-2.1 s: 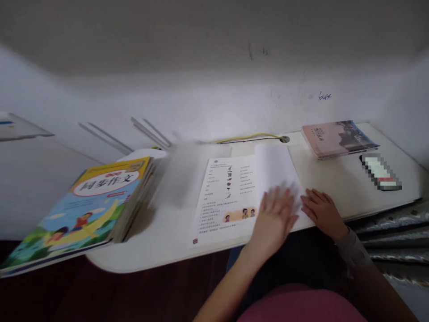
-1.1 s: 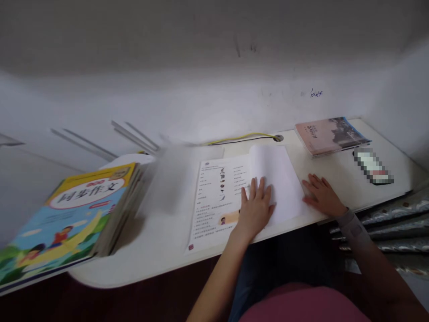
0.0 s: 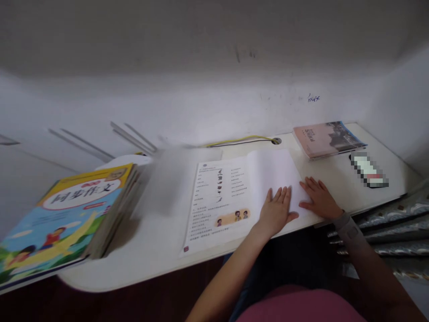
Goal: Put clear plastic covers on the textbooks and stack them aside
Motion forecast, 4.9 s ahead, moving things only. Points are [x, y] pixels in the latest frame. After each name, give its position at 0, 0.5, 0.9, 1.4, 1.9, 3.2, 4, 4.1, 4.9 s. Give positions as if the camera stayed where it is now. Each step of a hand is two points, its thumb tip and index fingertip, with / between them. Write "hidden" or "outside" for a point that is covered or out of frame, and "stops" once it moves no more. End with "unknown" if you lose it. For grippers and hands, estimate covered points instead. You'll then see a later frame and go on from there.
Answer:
white encyclopedia book with cartoon cover: [246, 197] [247, 197] [248, 196] [250, 194] [250, 193] [256, 194] stops
clear plastic book cover: [233, 201] [232, 202] [233, 199] [235, 199] [230, 204] [228, 202] [231, 200] [232, 201] [214, 213]
left hand: [298, 213]/[293, 188] [298, 214]/[291, 188] [297, 216]/[290, 192] [298, 215]/[291, 185] [280, 206]/[271, 182] [200, 212]/[193, 202] [202, 214]/[199, 202] [202, 214]/[200, 202] [202, 215]/[199, 219]
right hand: [300, 203]/[301, 184] [300, 204]/[300, 185] [301, 205]/[298, 187] [300, 206]/[298, 188] [302, 203]/[300, 187] [270, 222]/[273, 203] [274, 218]/[277, 199] [274, 218]/[277, 199] [261, 223]/[261, 207]

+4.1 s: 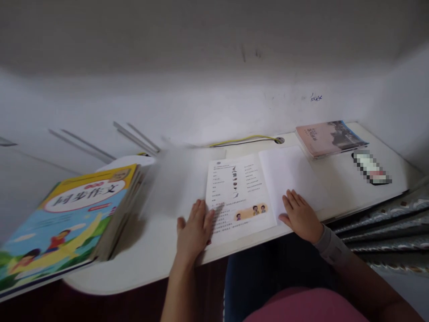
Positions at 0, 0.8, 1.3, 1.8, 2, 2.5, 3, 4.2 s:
white encyclopedia book with cartoon cover: [265, 191] [264, 190] [263, 189] [292, 175] [290, 180] [287, 182] [286, 183] [283, 189]
clear plastic book cover: [248, 195] [235, 206] [235, 206] [235, 206] [235, 206] [235, 206] [235, 206] [197, 216]
left hand: [209, 212]/[205, 201] [210, 213]/[206, 218] [210, 202]/[209, 210] [307, 161]/[303, 170] [292, 180]/[289, 178] [274, 210]/[262, 194] [275, 210]/[262, 193] [238, 218]/[223, 203]
right hand: [281, 215]/[283, 197] [269, 220]/[267, 205] [263, 230]/[267, 204] [318, 164]/[295, 163] [315, 179]/[307, 172] [313, 186]/[311, 176] [313, 186]/[311, 176] [248, 222]/[242, 210]

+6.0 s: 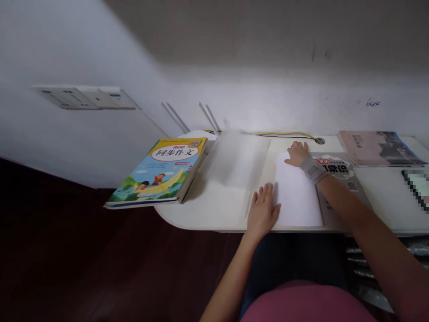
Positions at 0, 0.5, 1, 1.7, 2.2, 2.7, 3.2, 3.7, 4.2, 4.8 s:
white encyclopedia book with cartoon cover: [319, 190] [319, 190] [316, 189] [316, 189] [315, 188] [312, 188] [309, 189] stops
clear plastic book cover: [269, 183] [268, 184] [267, 184] [270, 185] [273, 184] [277, 186] stops
left hand: [277, 205]/[271, 185] [276, 206]/[272, 185] [273, 205]/[273, 187] [278, 205]/[274, 189] [287, 207]/[287, 194] [295, 204]/[293, 191] [292, 206]/[288, 194] [294, 213]/[290, 201] [290, 211]/[287, 198] [306, 224]/[300, 206]
right hand: [285, 161]/[289, 153] [284, 161]/[288, 154] [297, 177]/[296, 161] [294, 183]/[295, 168] [299, 177]/[299, 163] [296, 181]/[296, 166] [295, 182]/[294, 170] [295, 182]/[294, 171] [291, 187]/[294, 170] [289, 193]/[294, 172]

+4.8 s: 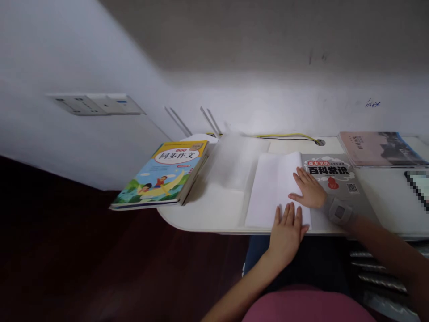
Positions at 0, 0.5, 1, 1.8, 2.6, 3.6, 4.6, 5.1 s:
white encyclopedia book with cartoon cover: [306, 191] [306, 192] [305, 190] [323, 191] [326, 191] [309, 202] [314, 193] [314, 191]
clear plastic book cover: [276, 191] [278, 192] [277, 188] [314, 185] [330, 192] [310, 198] [314, 192] [314, 191]
left hand: [306, 227]/[300, 209] [271, 203]/[267, 188] [240, 191]/[238, 197] [315, 173]/[315, 159] [373, 228]/[364, 196] [281, 167]/[276, 171] [301, 169]/[293, 159] [299, 177]/[295, 163]
right hand: [289, 196]/[294, 174] [289, 195]/[294, 174] [285, 193]/[290, 174] [369, 191]/[340, 177] [369, 184]/[357, 184] [315, 170]/[308, 166] [336, 162]/[333, 159] [292, 171]/[293, 163]

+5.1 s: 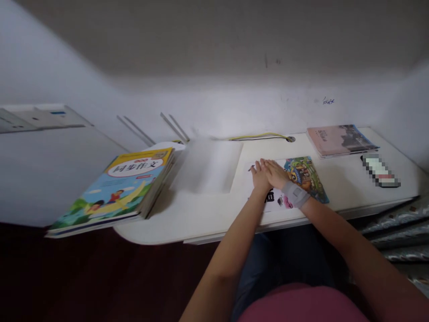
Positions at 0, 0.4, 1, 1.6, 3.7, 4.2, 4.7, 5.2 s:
white encyclopedia book with cartoon cover: [287, 184] [287, 185] [283, 183] [282, 179] [314, 139] [338, 134] [338, 136] [341, 137]
clear plastic book cover: [287, 184] [287, 185] [283, 183] [282, 179] [314, 139] [338, 134] [338, 136] [341, 137]
left hand: [272, 173]/[267, 161] [263, 169]/[255, 162] [251, 164]/[248, 157] [248, 156]/[247, 163] [280, 153]/[279, 149] [318, 133]/[317, 135] [319, 131]/[317, 132] [243, 177]/[247, 176]
right hand: [264, 168]/[265, 161] [295, 167]/[296, 157] [298, 163]/[298, 158] [308, 151]/[309, 159] unknown

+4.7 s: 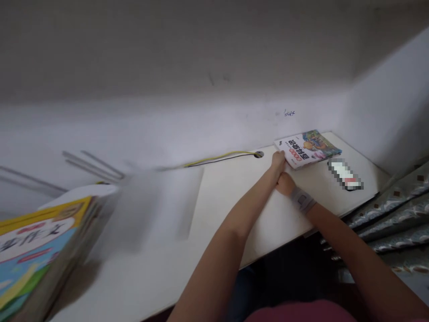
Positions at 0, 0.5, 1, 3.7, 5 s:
clear plastic book cover: [151, 210] [151, 210] [154, 213] [196, 220] [196, 220]
yellow and blue composition textbook: [32, 255] [32, 255] [32, 255] outside [232, 186]
left hand: [286, 145]/[285, 145] [205, 216]/[212, 212] [180, 224]/[181, 225] unknown
right hand: [274, 181]/[273, 181] [290, 167]/[290, 171] [274, 185]/[273, 184] [270, 228]/[263, 218] [213, 234]/[215, 208]

